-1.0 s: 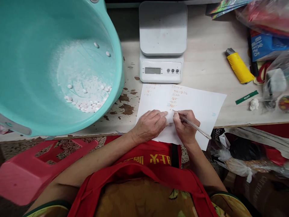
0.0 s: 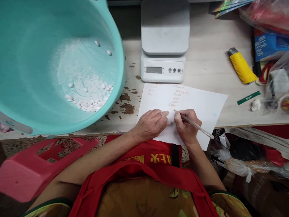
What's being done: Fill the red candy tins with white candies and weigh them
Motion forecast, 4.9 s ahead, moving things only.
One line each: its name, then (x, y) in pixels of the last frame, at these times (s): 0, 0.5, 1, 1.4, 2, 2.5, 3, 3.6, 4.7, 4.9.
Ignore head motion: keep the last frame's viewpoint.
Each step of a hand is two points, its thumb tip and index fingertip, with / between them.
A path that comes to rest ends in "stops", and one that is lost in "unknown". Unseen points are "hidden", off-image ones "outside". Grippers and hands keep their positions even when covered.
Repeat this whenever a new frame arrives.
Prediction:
slim clear pen: (194, 124) (194, 126) (196, 125) (203, 125) (210, 146) (194, 141) (196, 158) (217, 154) hidden hidden
white paper with handwritten notes: (183, 108) (183, 108) (183, 108) (183, 108) (183, 108) (183, 108) (183, 108) (183, 108) (225, 130) (241, 99)
left hand: (169, 122)/(166, 121) (168, 122)/(167, 121) (168, 123)/(168, 120) (168, 123)/(169, 119) (164, 131)/(160, 123) (163, 131)/(162, 127) (162, 141)/(164, 136) (148, 126)/(151, 123) (175, 116)/(163, 97) (202, 124)/(189, 106)
right hand: (178, 113)/(180, 115) (180, 114)/(181, 117) (182, 113)/(183, 116) (183, 113)/(185, 116) (180, 128)/(181, 127) (171, 130)/(173, 129) (182, 144)/(181, 146) (214, 145)/(202, 140) (213, 168)/(213, 159) unknown

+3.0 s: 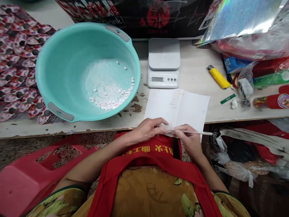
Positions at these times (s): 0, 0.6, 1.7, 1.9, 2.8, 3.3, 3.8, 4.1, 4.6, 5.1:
slim clear pen: (190, 132) (209, 139) hidden hidden hidden hidden (199, 63) stops
white paper with handwritten notes: (177, 112) (177, 112) (214, 123) (220, 98) outside outside stops
clear and red plastic bag: (251, 45) (251, 45) (251, 45) (251, 45) (251, 45) (251, 45) (251, 45) (251, 45) outside outside
left hand: (166, 129)/(166, 127) (153, 120)/(155, 118) (174, 109)/(164, 99) (193, 110)/(184, 103) (162, 103)/(161, 97) (161, 101)/(160, 96) (178, 93)/(179, 87) (248, 60)/(261, 50) (257, 28)/(252, 33) (250, 35)/(244, 41)
right hand: (180, 130)/(180, 133) (207, 135)/(198, 135) (204, 146)/(205, 143) unknown

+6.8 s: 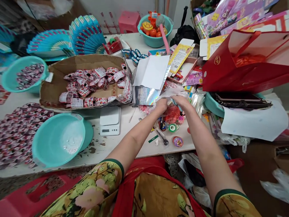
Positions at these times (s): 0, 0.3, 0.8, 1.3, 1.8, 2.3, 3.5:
small light blue sticker roll: (181, 114) (182, 111) (181, 113) (181, 114) (180, 116) (181, 119) (177, 139)
printed label sheets with yellow backing: hidden hidden hidden hidden (169, 106) (163, 107) (162, 106)

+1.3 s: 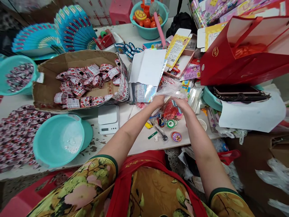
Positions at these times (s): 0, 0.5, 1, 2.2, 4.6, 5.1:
small light blue sticker roll: (179, 110) (179, 112) (179, 115) (175, 134) hidden hidden
printed label sheets with yellow backing: hidden (167, 101) (162, 103) (160, 102) (166, 95) hidden
clear and red plastic bag: (170, 90) (170, 91) (169, 91) (171, 92) (164, 85) (165, 92)
left hand: (164, 103)/(162, 100) (163, 103)/(161, 99) (161, 103)/(160, 100) (160, 99)/(158, 99) (151, 109)/(154, 109) (145, 106)/(147, 107)
right hand: (170, 94)/(171, 92) (171, 99)/(170, 100) (175, 106)/(174, 105) (169, 121)/(167, 120) unknown

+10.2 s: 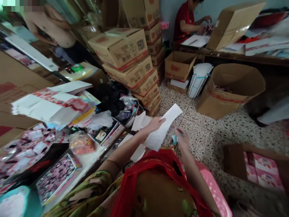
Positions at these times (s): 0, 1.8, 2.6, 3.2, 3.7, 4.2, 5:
small light blue sticker roll: (175, 139) (192, 49) (186, 51) (182, 39) (174, 44) (172, 45) (163, 42)
printed label sheets with yellow backing: (163, 127) (183, 55) (177, 59) (164, 42) (125, 63) (96, 79) (96, 79)
left hand: (166, 119)/(164, 124) (173, 56)/(172, 60) (170, 60)/(169, 68) (158, 40)/(155, 47) unknown
right hand: (174, 129)/(177, 128) (188, 50)/(189, 53) (181, 49)/(182, 54) (178, 35)/(178, 40) (174, 42)/(174, 43) (171, 43)/(170, 46) (162, 42)/(161, 45)

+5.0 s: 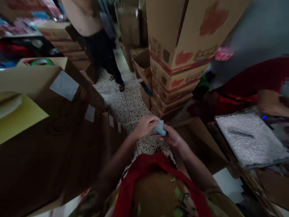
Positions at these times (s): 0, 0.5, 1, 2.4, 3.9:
small light blue sticker roll: (160, 129) (168, 99) (172, 86) (146, 66) (151, 55)
left hand: (159, 124)/(159, 125) (162, 92)/(161, 92) (162, 81)/(163, 82) (148, 62)/(150, 65) (153, 40)/(153, 41)
right hand: (160, 125)/(157, 126) (169, 99)/(171, 102) (172, 85)/(176, 89) (148, 63)/(148, 69) (151, 56)/(157, 48)

